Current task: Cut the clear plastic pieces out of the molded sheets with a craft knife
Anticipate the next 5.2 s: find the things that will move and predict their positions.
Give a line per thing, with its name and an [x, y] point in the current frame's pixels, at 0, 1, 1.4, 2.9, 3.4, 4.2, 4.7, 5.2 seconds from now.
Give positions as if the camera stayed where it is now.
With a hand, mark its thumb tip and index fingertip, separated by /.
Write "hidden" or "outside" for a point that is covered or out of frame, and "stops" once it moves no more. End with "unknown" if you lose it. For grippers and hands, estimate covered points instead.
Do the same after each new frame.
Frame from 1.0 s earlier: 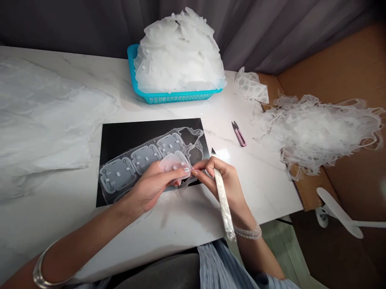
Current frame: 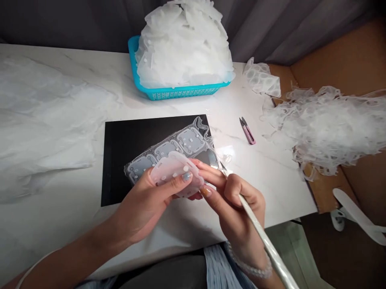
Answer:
white craft knife: [253, 218] [260, 218] [263, 220] [261, 216] [263, 140] [225, 128] [228, 110] [207, 145]
clear molded plastic sheet: [171, 154] [171, 154] [171, 154] [171, 154] [171, 154] [171, 154] [162, 180] [165, 173]
clear square plastic piece: [178, 176] [177, 178] [176, 180] [190, 176] [233, 96] hidden hidden hidden
clear square plastic piece: [191, 140] [191, 140] [191, 140] [191, 140] [191, 140] [191, 140] [180, 144] [177, 138]
clear square plastic piece: [167, 150] [167, 150] [167, 150] [167, 150] [167, 150] [167, 150] [152, 164] hidden
left hand: [194, 171]/[199, 167] [192, 175]/[195, 170] [195, 180]/[200, 179] [175, 173]/[190, 157] [156, 135]/[168, 132] [152, 142]/[158, 135] [149, 140]/[156, 144] [169, 160]/[179, 150]
right hand: [205, 186]/[238, 212] [209, 185]/[240, 203] [211, 186]/[241, 205] [207, 179]/[237, 189] [242, 99]/[262, 120] [216, 122]/[226, 126] [225, 106]/[231, 108] [184, 142]/[180, 142]

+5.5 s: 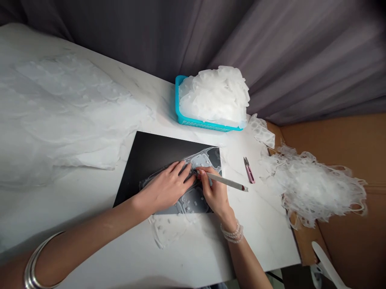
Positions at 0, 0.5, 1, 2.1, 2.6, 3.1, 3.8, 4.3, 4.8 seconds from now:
white craft knife: [223, 181] [223, 191] [202, 203] [279, 181] [278, 190] [223, 204] [255, 211] [257, 214] [230, 213]
clear square plastic piece: [201, 162] [201, 162] [201, 162] [241, 169] [202, 185] [204, 179] [214, 178] [211, 179] [201, 175]
left hand: [183, 183]/[195, 173] [184, 185]/[194, 175] [183, 184]/[190, 173] [182, 184]/[194, 175] [210, 171]/[212, 177] [209, 179]/[205, 183] [214, 171]/[218, 168] [213, 172]/[219, 170] [202, 161]/[207, 157]
right hand: [202, 172]/[196, 171] [202, 177]/[196, 178] [195, 182]/[188, 171] [264, 168]/[259, 168] [249, 168]/[239, 177] [211, 175]/[222, 191] [219, 178]/[239, 193] [219, 178]/[238, 194] [206, 192]/[221, 206]

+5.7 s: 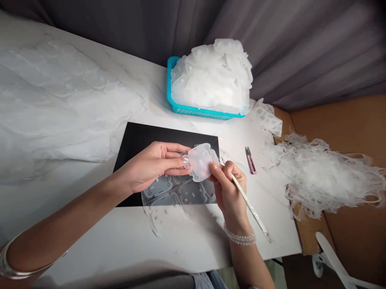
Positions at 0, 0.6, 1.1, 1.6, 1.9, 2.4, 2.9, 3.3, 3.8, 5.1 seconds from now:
white craft knife: [245, 197] [248, 77] [241, 154] [245, 137] [245, 148] [196, 162] [189, 164] [189, 166] [173, 199] [253, 161]
clear molded plastic sheet: [177, 184] [177, 184] [177, 184] [178, 177] [175, 174] [173, 173] stops
clear square plastic piece: [202, 162] [233, 58] hidden hidden hidden hidden hidden hidden hidden hidden
clear square plastic piece: [179, 173] [179, 173] [179, 173] [183, 158] [175, 154] [171, 151] [171, 151] [171, 151] [171, 151] [203, 148]
clear square plastic piece: [193, 193] [193, 193] [193, 193] [195, 184] [191, 178] hidden hidden hidden [193, 173] [193, 173]
left hand: [193, 162]/[196, 154] [182, 144]/[190, 149] [173, 150]/[179, 143] [172, 147]/[172, 150] [158, 152]/[167, 151] [159, 177]/[170, 165] [161, 179]/[167, 164] [157, 179]/[165, 167] [160, 180]/[163, 162] [170, 161]/[176, 165]
right hand: [211, 166]/[228, 183] [262, 50]/[263, 70] [229, 142]/[238, 151] [226, 131]/[238, 135] [226, 133]/[214, 134] [171, 160]/[168, 159] [167, 160]/[164, 161] [168, 163]/[164, 163] [166, 173]/[159, 166] [223, 152]/[217, 147]

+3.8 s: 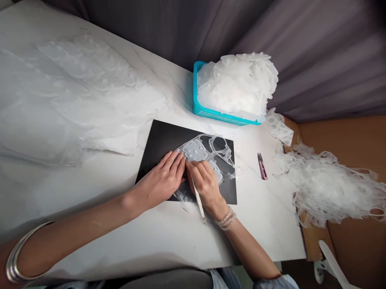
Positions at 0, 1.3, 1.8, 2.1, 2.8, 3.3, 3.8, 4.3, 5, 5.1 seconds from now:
white craft knife: [197, 195] [286, 165] [237, 170] [226, 174] [244, 159] [268, 169] [271, 161] [252, 215] [274, 159] [275, 157]
clear molded plastic sheet: [194, 170] [199, 171] [205, 178] [205, 178] [210, 170] stops
clear square plastic piece: [195, 151] [231, 149] [198, 166] [198, 166] [202, 164] [203, 165] [211, 160] [212, 165] [218, 159] [218, 157]
clear square plastic piece: [213, 172] [213, 172] [213, 172] [216, 170] [223, 167] [225, 167] stops
left hand: [182, 176]/[185, 159] [202, 159]/[200, 163] [212, 164]/[210, 162] [215, 166]/[212, 167] [218, 162]/[218, 158] [222, 161]/[222, 155] [219, 160]/[224, 149] [209, 153]/[221, 149] [212, 154]/[215, 157] [211, 153]/[214, 155]
right hand: [190, 170]/[183, 163] [255, 155]/[248, 150] [231, 151]/[219, 155] [215, 165]/[209, 165] [232, 154]/[223, 149] [223, 167]/[214, 162] [232, 162]/[230, 161] [216, 191]/[217, 162] [241, 152]/[242, 168] [238, 154]/[233, 162]

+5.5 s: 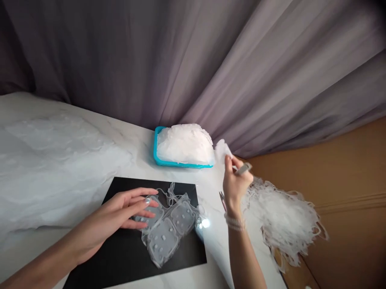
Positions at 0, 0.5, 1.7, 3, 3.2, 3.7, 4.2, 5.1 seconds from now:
white craft knife: [242, 169] [220, 147] [220, 195] [201, 239] [199, 242] [194, 264] [185, 280] [255, 221]
clear molded plastic sheet: [168, 221] [168, 221] [167, 223] [164, 218] [164, 218] [164, 218] [164, 218] [160, 218]
clear square plastic piece: [183, 216] [183, 216] [182, 218] [178, 215] [178, 215] [178, 215] [178, 215] [222, 210]
left hand: [149, 195]/[156, 192] [155, 204]/[161, 202] [181, 176]/[186, 176] [160, 243]/[172, 229] [159, 245]/[172, 230] [160, 250]/[169, 233] [160, 250]/[167, 235] [157, 250]/[171, 231]
right hand: [226, 157]/[223, 157] [218, 152]/[214, 143] [216, 197]/[212, 191] [182, 232]/[179, 234] [181, 232]/[178, 236] [178, 240]/[172, 241] [175, 244]/[164, 235] [240, 208]/[235, 207]

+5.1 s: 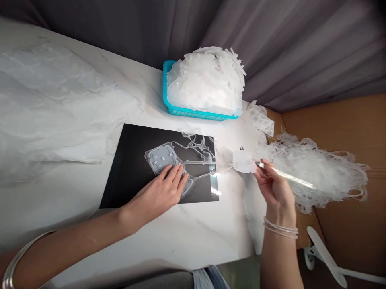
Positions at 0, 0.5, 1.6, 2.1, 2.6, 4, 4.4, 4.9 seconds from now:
white craft knife: [285, 175] [280, 204] [211, 194] [230, 205] [249, 206] [260, 205] stops
clear molded plastic sheet: [176, 163] [180, 161] [182, 163] [185, 163] [191, 161] stops
clear square plastic piece: [244, 161] [183, 185] [183, 183] [190, 180] [200, 184] [206, 184] [204, 183] [201, 182]
left hand: [174, 186]/[187, 175] [197, 164]/[205, 171] [197, 185]/[194, 165] [201, 181]/[202, 186] [209, 192]/[212, 197] [210, 186]/[218, 180] [211, 181]/[213, 180] [209, 179]/[211, 181]
right hand: [267, 161]/[261, 160] [241, 175]/[232, 179] [203, 178]/[207, 186] [205, 179]/[223, 186] [214, 184]/[241, 195] [220, 188]/[247, 205] [218, 185]/[245, 199] [218, 182]/[240, 193]

